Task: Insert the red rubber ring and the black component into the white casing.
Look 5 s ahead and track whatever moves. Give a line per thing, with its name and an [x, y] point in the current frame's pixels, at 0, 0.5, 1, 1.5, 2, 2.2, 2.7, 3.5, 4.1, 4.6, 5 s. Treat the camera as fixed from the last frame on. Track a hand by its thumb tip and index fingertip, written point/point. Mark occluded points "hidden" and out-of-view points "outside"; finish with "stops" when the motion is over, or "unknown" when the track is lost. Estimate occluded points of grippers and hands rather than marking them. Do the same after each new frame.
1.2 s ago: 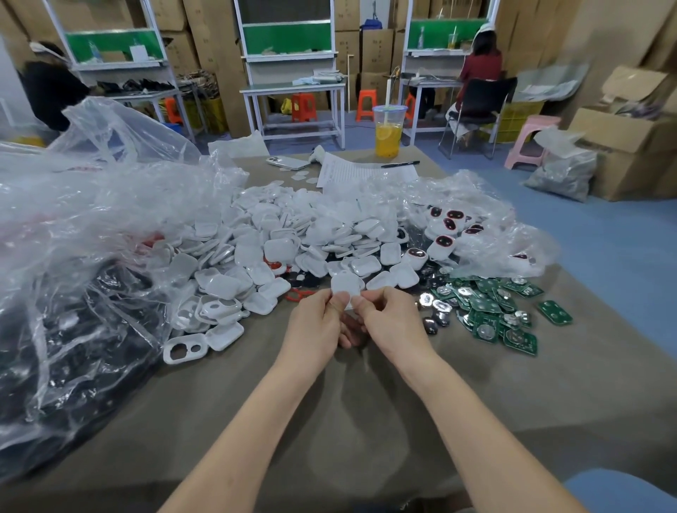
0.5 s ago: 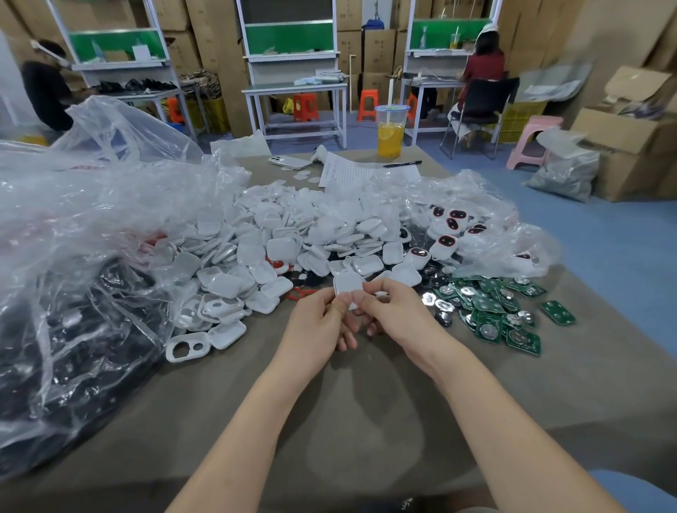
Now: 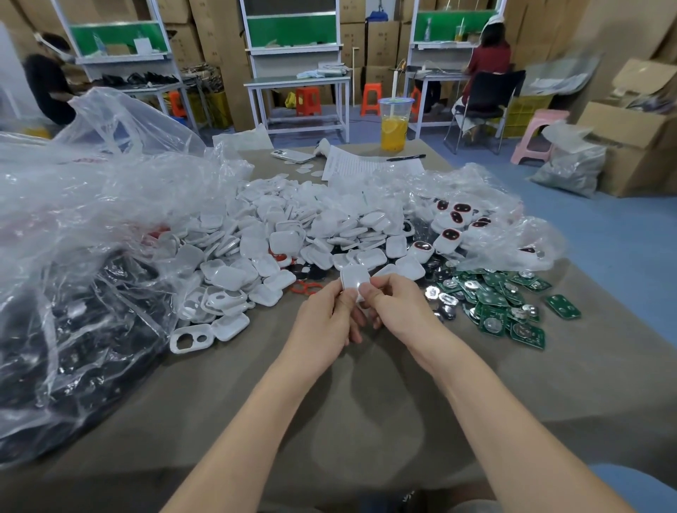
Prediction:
white plastic casing with red-rimmed black insert: [354, 279] [342, 288] [333, 269] [334, 270] [341, 262] [344, 258] [333, 248] [330, 256] stops
left hand: [351, 289]/[363, 305] [337, 266]/[350, 276] [326, 256]/[342, 258] [328, 258]/[344, 259] [317, 247]/[336, 244] [332, 255]/[342, 241] [327, 248]/[335, 244] [329, 250]/[333, 254] [328, 256]/[339, 258] [327, 259]/[330, 264] [328, 257]/[331, 259]
right hand: [362, 282]/[363, 287] [346, 276]/[344, 285] [340, 260]/[336, 257] [341, 263]/[336, 258] [351, 247]/[340, 252] [353, 248]/[342, 252] [341, 247]/[332, 242] [343, 249]/[331, 249] [348, 240]/[337, 239] [337, 263]/[330, 248] [336, 258]/[333, 246]

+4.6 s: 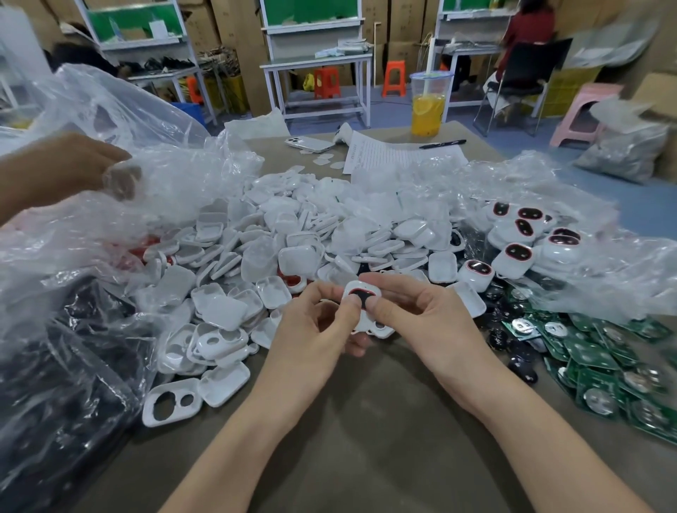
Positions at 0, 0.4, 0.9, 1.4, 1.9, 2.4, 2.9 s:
white plastic casing with red-rimmed black insert: [361, 301] [361, 297] [371, 301] [382, 300] [361, 290] [369, 295] [458, 240]
left hand: [354, 294]/[358, 301] [356, 292]/[360, 294] [368, 309]/[375, 294] [380, 312]/[387, 288] [359, 301]/[368, 292] [358, 302]/[364, 293] [460, 245]/[469, 234]
right hand: [367, 300]/[358, 280] [367, 294]/[362, 276] [378, 292]/[369, 287] [390, 291]/[378, 287] [377, 289]/[370, 268] [373, 299]/[373, 280] [485, 233]/[470, 218]

